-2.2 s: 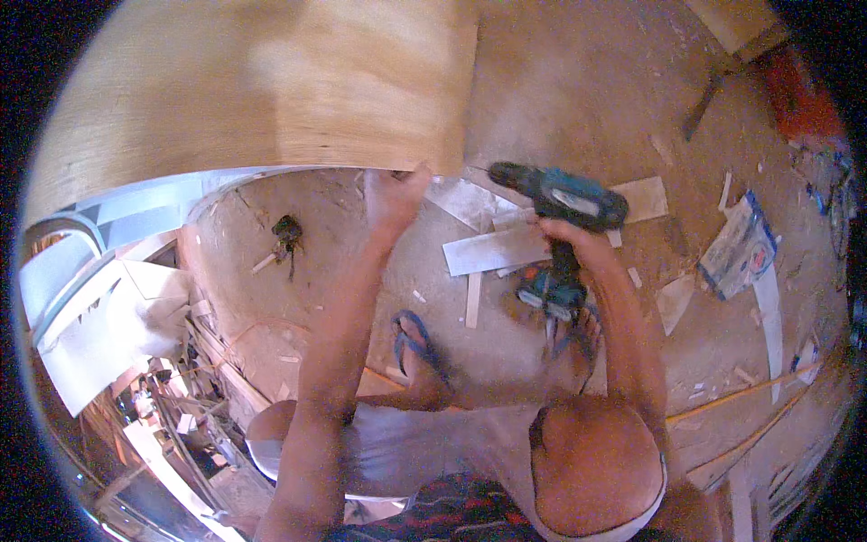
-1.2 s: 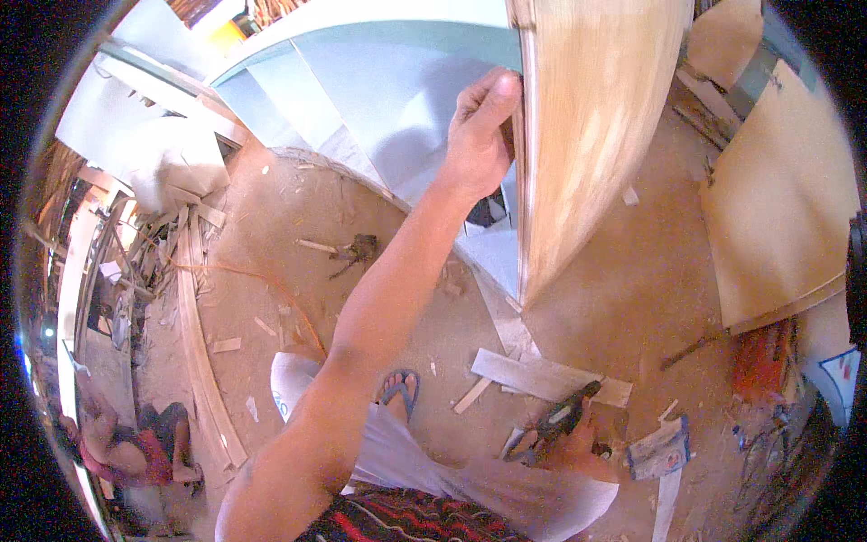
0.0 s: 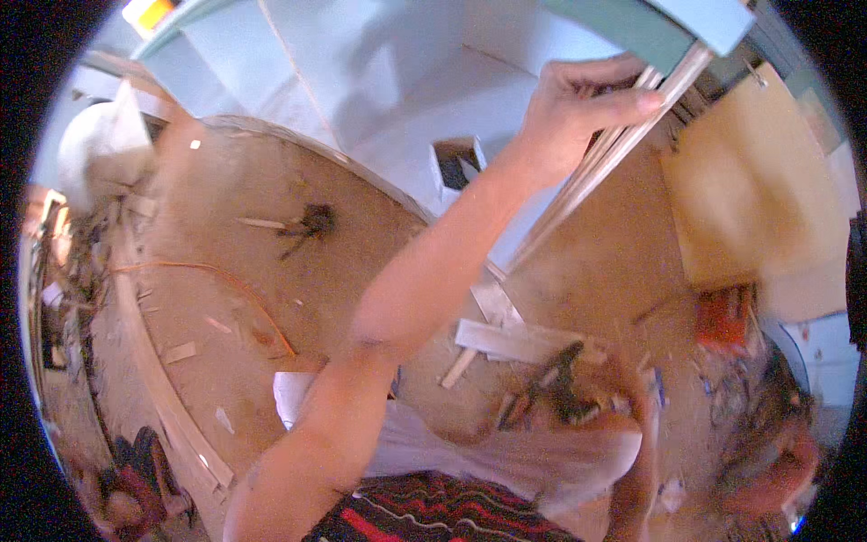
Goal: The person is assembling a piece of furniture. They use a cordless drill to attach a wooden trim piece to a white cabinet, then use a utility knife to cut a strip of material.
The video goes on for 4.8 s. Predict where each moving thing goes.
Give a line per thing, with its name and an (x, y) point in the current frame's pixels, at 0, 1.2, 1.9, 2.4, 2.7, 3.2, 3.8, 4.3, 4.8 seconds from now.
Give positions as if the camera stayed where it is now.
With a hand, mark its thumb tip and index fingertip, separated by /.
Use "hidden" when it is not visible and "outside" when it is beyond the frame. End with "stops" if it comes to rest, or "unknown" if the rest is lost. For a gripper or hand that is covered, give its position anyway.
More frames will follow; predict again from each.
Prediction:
left hand: (655, 105)/(656, 92) (585, 240)/(597, 203) (556, 234)/(569, 198) (544, 236)/(562, 195) (540, 238)/(542, 206) (562, 222)/(547, 211) (557, 222)/(547, 206) (555, 219)/(545, 199) (554, 222)/(540, 199)
right hand: (591, 372)/(601, 352) (477, 175)/(481, 176) (467, 205)/(472, 203) (608, 335)/(616, 328) (608, 345)/(609, 349) (595, 324)/(593, 327) (591, 323)/(591, 327) (592, 324)/(593, 323) (565, 384)/(584, 368)

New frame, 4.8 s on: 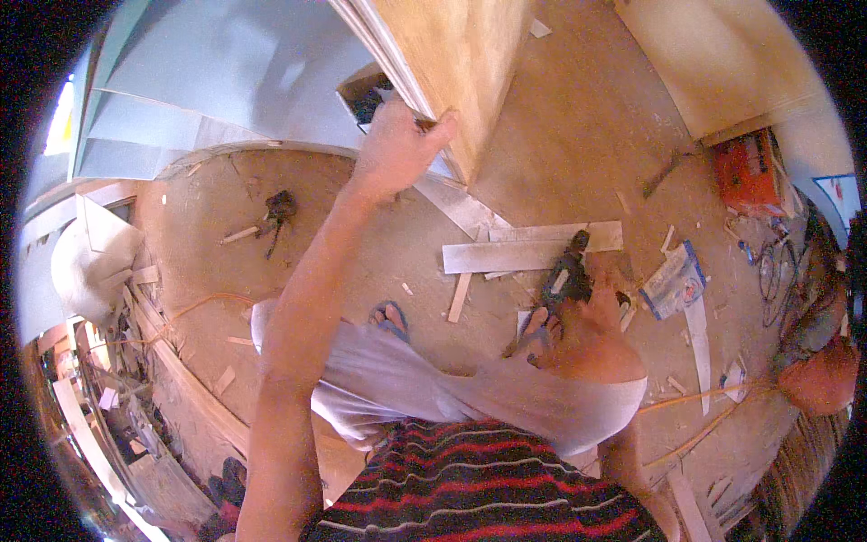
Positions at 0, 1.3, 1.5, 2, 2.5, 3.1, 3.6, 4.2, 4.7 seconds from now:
teal and black cordless drill: (569, 276) (660, 247) (711, 287) (667, 281) (637, 175) (641, 164) (642, 167) (640, 170) (648, 176)
small dark screw: hidden (649, 62) (678, 1) (702, 26) (653, 36) (657, 43) (657, 42) (660, 40) (664, 45)
left hand: (452, 114)/(432, 97) (436, 92)/(450, 83) (447, 99)/(457, 98) (392, 67)/(449, 73) (397, 77)/(444, 82) (403, 77)/(424, 107) (405, 79)/(425, 110) (421, 93)/(425, 111) (415, 82)/(424, 103)
right hand: (573, 285)/(589, 262) (653, 240)/(693, 181) (676, 224)/(764, 182) (609, 236)/(698, 212) (609, 173)/(674, 149) (602, 176)/(672, 149) (599, 178)/(676, 151) (614, 165)/(683, 143) (618, 178)/(675, 157)

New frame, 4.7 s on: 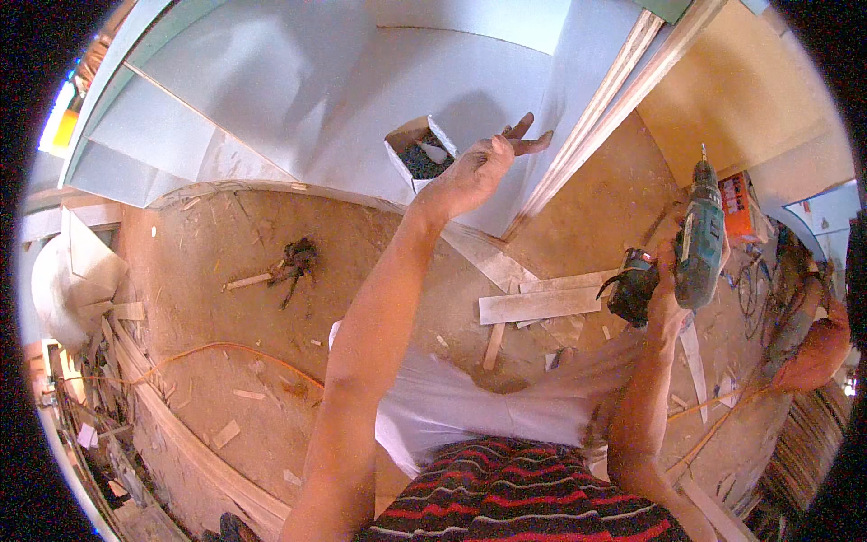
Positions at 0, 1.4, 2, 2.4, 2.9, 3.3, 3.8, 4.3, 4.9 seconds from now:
teal and black cordless drill: (696, 247) (699, 256) (768, 296) (710, 277) (638, 280) (608, 259) (613, 257) (618, 253) (618, 252)
small dark screw: (703, 148) (710, 156) (761, 134) (653, 168) (580, 217) (540, 201) stops
left hand: (508, 150)/(504, 169) (538, 198)/(536, 159) (563, 186)/(533, 154) (545, 165)/(524, 147) (526, 157)/(488, 126) (526, 161)/(484, 128) (535, 160)/(502, 131) (535, 164)/(505, 140) (536, 169)/(511, 145)
right hand: (667, 244)/(702, 227) (673, 261)/(697, 241) (749, 308)/(747, 263) (698, 301)/(678, 267) (634, 294)/(615, 278) (599, 273)/(584, 257) (603, 274)/(588, 260) stops

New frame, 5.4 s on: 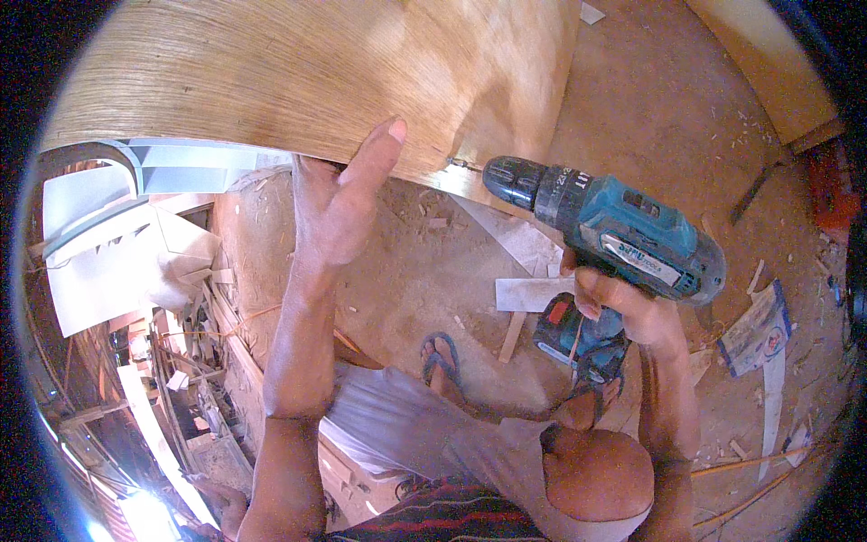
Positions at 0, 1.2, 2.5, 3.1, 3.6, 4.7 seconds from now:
teal and black cordless drill: (623, 241) (617, 240) hidden (790, 411) (798, 398) (783, 342)
left hand: (399, 126)/(374, 101) (401, 127)/(371, 100) (495, 200)/(494, 141) (537, 218)/(517, 175) (549, 206)/(525, 168) (538, 200)/(521, 163)
right hand: (582, 277)/(576, 256) (582, 271)/(581, 202) unknown

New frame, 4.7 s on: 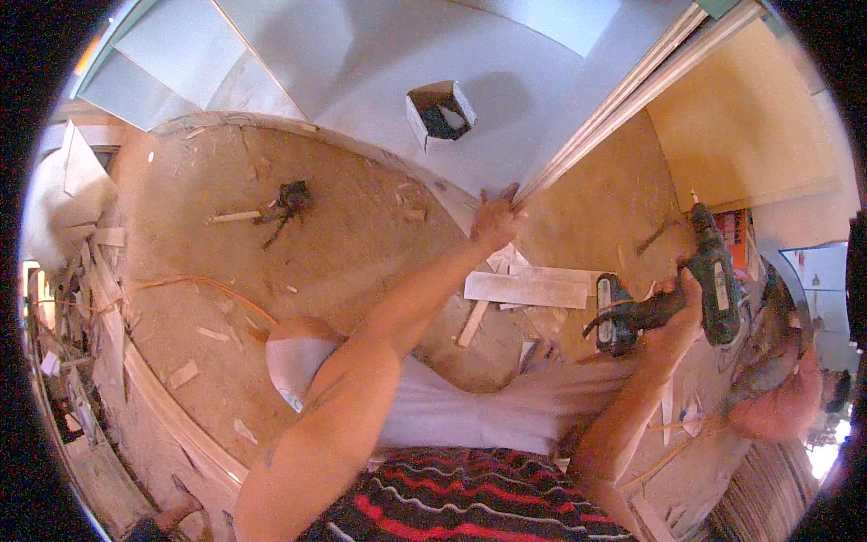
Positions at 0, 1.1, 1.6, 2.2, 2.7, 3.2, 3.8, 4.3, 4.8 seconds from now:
teal and black cordless drill: (709, 282) (703, 276) (697, 267) (700, 268) (706, 274) (642, 327) (599, 331) (651, 309) (717, 305)
small dark screw: hidden hidden hidden hidden hidden (570, 157) (561, 161) (585, 155) (677, 146)
left hand: (526, 214)/(518, 184) (603, 122)/(594, 71) (435, 116)/(435, 113) (423, 122)/(424, 121) (423, 90)/(422, 84) (553, 129)/(552, 130) (544, 127)/(556, 141) (575, 148)/(589, 160) (626, 47)/(602, 17)
right hand: (686, 271)/(683, 266) (675, 265)/(679, 262) (673, 260)/(678, 256) (674, 262)/(680, 254) (682, 271)/(682, 263) (609, 315)/(627, 280) (595, 320)/(611, 270) (609, 317)/(634, 271) (695, 325)/(679, 289)

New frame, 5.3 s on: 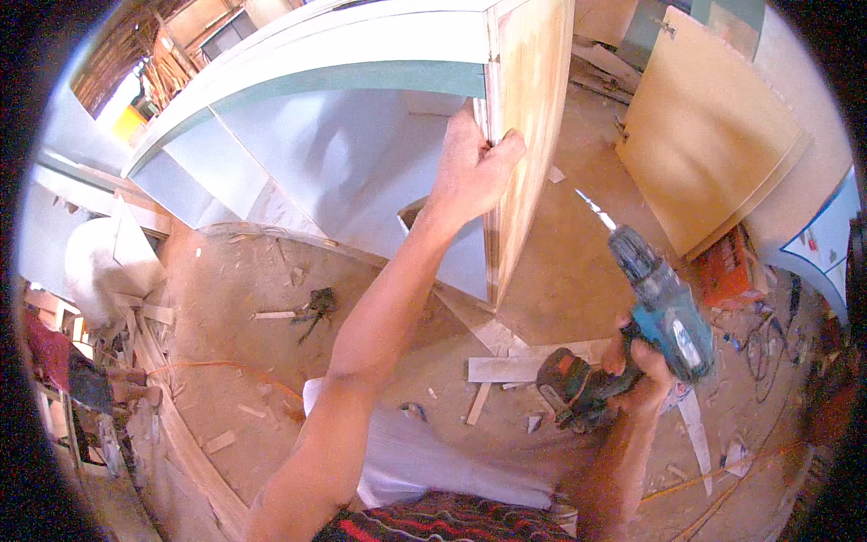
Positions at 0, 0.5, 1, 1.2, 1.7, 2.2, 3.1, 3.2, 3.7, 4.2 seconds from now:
teal and black cordless drill: (664, 318) (651, 271) (637, 262) (635, 259) (631, 253) (631, 253) (622, 253) (622, 251) (623, 256) (647, 254)
small dark screw: (583, 195) (527, 193) (515, 199) (511, 197) (511, 191) (508, 195) (502, 199) (503, 199) (502, 198) hidden
left hand: (515, 140)/(513, 111) (508, 141)/(508, 119) (504, 138)/(504, 112) (499, 139)/(495, 107) (504, 139)/(500, 107) (501, 141)/(490, 105) (506, 143)/(492, 111) (506, 144)/(494, 110) (504, 142)/(490, 108) (537, 150)/(519, 118)
right hand: (642, 343)/(628, 317) (636, 295)/(625, 266) (621, 287)/(609, 259) (616, 285)/(605, 259) (613, 277)/(602, 252) (613, 281)/(601, 268) (599, 282)/(588, 264) (600, 280)/(588, 263) (596, 285)/(590, 266) (631, 273)/(627, 249)

